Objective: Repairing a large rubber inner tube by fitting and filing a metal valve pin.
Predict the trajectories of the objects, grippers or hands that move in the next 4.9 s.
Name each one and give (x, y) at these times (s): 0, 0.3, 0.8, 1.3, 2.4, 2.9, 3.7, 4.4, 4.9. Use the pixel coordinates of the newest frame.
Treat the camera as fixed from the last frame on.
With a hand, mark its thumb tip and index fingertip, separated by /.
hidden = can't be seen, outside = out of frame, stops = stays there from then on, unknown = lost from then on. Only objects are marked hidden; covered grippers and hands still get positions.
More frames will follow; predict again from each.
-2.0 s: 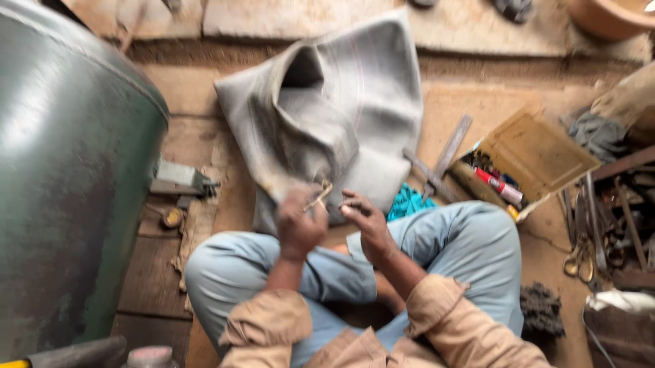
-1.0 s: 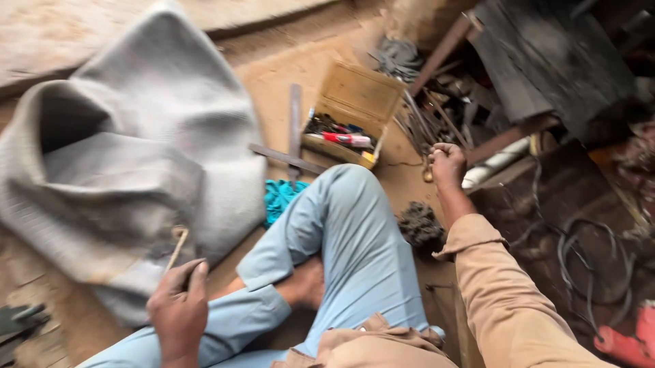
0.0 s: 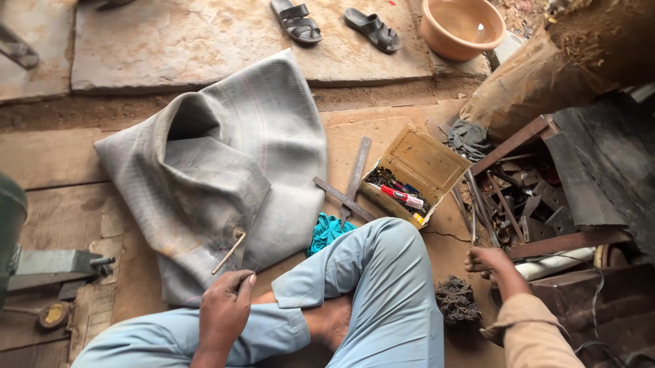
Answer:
brass-handled scissors: (474, 230) (479, 206) (320, 270) (265, 316) (217, 276) (215, 271) (215, 291) (442, 242) (455, 262)
left hand: (251, 276)/(250, 274) (249, 274)/(249, 271) (243, 277)/(243, 272) (263, 266)/(267, 265) (265, 263)/(264, 255) (266, 267)/(266, 254) (264, 263)/(264, 258) (242, 240)/(241, 232) (259, 250)/(265, 248)
right hand: (472, 249)/(469, 255) (469, 224)/(458, 233) (350, 291)/(363, 260) (295, 304)/(308, 281) (249, 295)/(267, 277) (243, 299)/(260, 278) (242, 296)/(254, 272) (423, 243)/(441, 245) (457, 256)/(467, 263)

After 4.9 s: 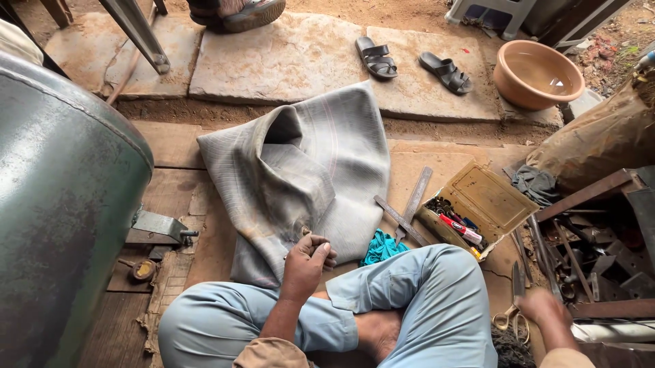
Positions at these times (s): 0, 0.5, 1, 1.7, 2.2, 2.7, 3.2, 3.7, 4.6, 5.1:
left hand: (326, 245)/(330, 245) (344, 253)/(348, 255) (341, 262)/(340, 267) (342, 252)/(345, 252) (336, 249)/(338, 245) (335, 249)/(336, 244) (339, 250)/(341, 246) (339, 249)/(341, 244) (337, 245)/(340, 239) (334, 247)/(338, 239)
right hand: (516, 300)/(527, 309) (348, 250)/(344, 247) (384, 223)/(379, 221) (352, 244)/(348, 242) (353, 246)/(345, 241) (350, 250)/(344, 246) (350, 251)/(344, 246) (350, 247)/(340, 244) (348, 245)/(340, 241) (348, 244)/(336, 240)

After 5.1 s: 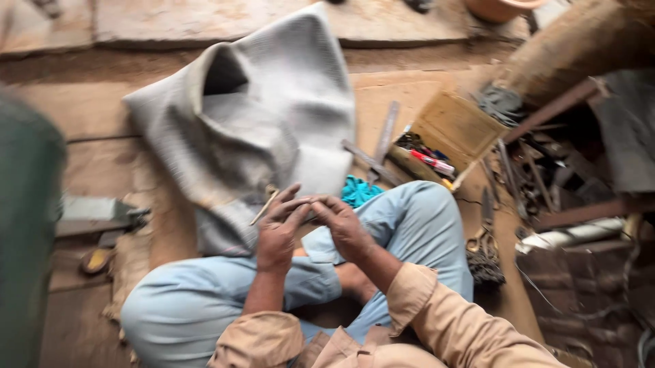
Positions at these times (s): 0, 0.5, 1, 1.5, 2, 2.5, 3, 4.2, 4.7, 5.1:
small magenta cylindrical tool: hidden hidden hidden hidden hidden hidden (373, 174) (326, 216) stops
tiny metal valve pin: (310, 202) (313, 205) (318, 206) (328, 206) (324, 216) (324, 215) (322, 206) (313, 215) stops
left hand: (304, 209)/(307, 200) (306, 209)/(309, 204) (314, 208)/(316, 206) (326, 210)/(326, 210) (321, 217)/(322, 218) (319, 213)/(321, 217) (311, 204)/(313, 208) (315, 211)/(318, 227) (314, 209)/(317, 223) (311, 209)/(312, 219)
right hand: (319, 203)/(306, 201) (317, 207)/(310, 205) (323, 207)/(315, 206) (340, 195)/(331, 202) (435, 151)/(435, 149) (430, 159)/(432, 153) (376, 176)/(369, 170) (336, 222)/(332, 215) (337, 219)/(335, 204) (336, 219)/(336, 202)

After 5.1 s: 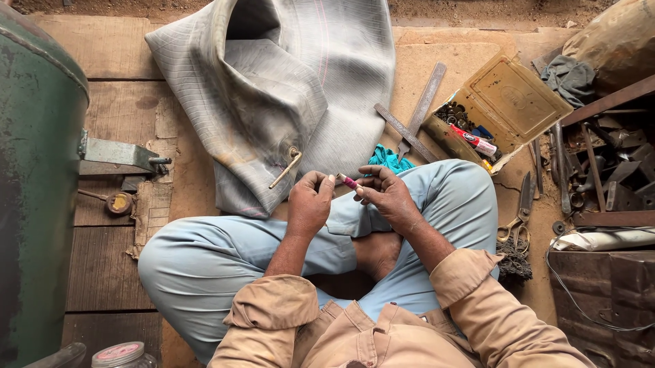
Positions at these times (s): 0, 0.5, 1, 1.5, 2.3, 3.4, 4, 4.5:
large grey rubber inner tube: (283, 97) (283, 97) (283, 97) (283, 97) (283, 97) (291, 84) (269, 72) (270, 82)
yellowish plastic box with hinged lid: (495, 117) (495, 117) (495, 117) (495, 117) (486, 129) stops
small magenta cylindrical tool: (349, 182) (349, 183) (346, 183) (426, 131) hidden hidden hidden hidden
tiny metal valve pin: (335, 178) (333, 180) (334, 178) (340, 197) hidden hidden hidden hidden
left hand: (332, 176)/(332, 186) (330, 174)/(326, 183) (333, 175)/(329, 184) (340, 199)/(330, 194) (207, 159)/(203, 156) (265, 153)/(267, 165) (156, 80)/(177, 72) (158, 80)/(175, 75)
right hand: (358, 189)/(360, 171) (359, 189)/(359, 174) (357, 189)/(356, 172) (434, 141)/(435, 133) (578, 140)/(550, 141) (430, 124)/(454, 104) (415, 141)/(419, 133) (366, 137)/(357, 130)

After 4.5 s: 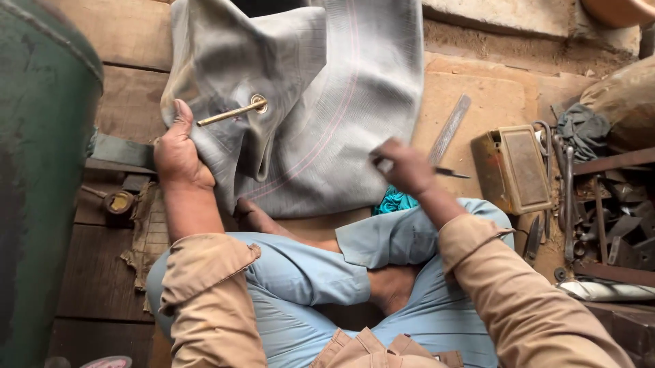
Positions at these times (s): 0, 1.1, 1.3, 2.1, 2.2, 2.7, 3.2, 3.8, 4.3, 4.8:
large grey rubber inner tube: (297, 107) (278, 88) (280, 89) (299, 91) (314, 88) (335, 109) (340, 108) (346, 116) (350, 108) (349, 99)
dark flat metal file: (420, 167) (388, 136) (395, 131) (448, 116) (478, 115) (485, 167) (510, 183) (538, 200) stops
left hand: (178, 99)/(195, 92) (131, 124)/(151, 115) (131, 124)/(156, 116) (157, 123)/(171, 118) (177, 124)/(191, 119) (265, 159)/(280, 156) (320, 202)/(317, 204) (335, 219)/(336, 214) (291, 148)/(281, 159) (257, 124)/(267, 123)
right hand: (384, 165)/(375, 157) (363, 135)/(361, 136) (369, 128)/(367, 129) (418, 107)/(415, 101) (461, 99)/(456, 97) (463, 161)/(459, 152) (467, 154)/(470, 145) (440, 161)/(443, 157) (333, 250)/(350, 232) (317, 226)/(321, 220)

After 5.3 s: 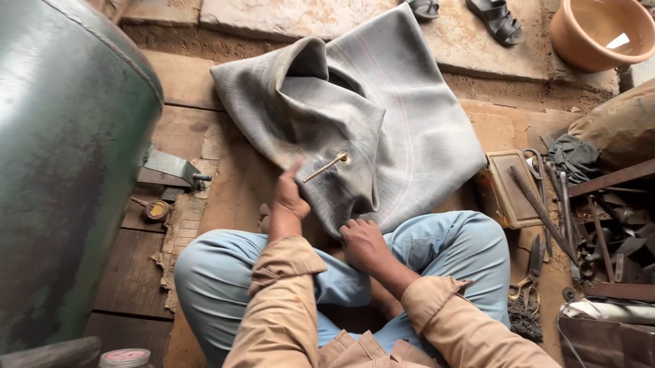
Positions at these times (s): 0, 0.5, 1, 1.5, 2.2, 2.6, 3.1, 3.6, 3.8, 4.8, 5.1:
large grey rubber inner tube: (353, 123) (344, 128) (325, 129) (338, 127) (335, 119) (344, 124) (346, 126) (343, 125) (335, 124) (330, 127) (327, 126)
dark flat metal file: (542, 213) (542, 213) (542, 213) (542, 213) (542, 213) (530, 199) (546, 211) (446, 221) (401, 226) (348, 213) (338, 193)
left hand: (297, 156)/(313, 157) (293, 167)/(317, 167) (286, 167)/(313, 166) (298, 178)/(320, 177) (302, 188)/(325, 183) (310, 184)/(328, 182) (326, 200)/(331, 200) (328, 202)/(331, 202) (327, 202)/(330, 202) (331, 203)/(331, 200) (330, 205)/(330, 211)
right hand: (344, 244)/(347, 238) (329, 248)/(334, 250) (308, 251)/(309, 240) (312, 251)/(320, 241) (389, 214)/(375, 206) (535, 213)/(560, 212) (542, 232)/(555, 230) (448, 228)/(444, 218) (419, 253)/(412, 257) (374, 243)/(370, 223) (360, 223)/(361, 223)

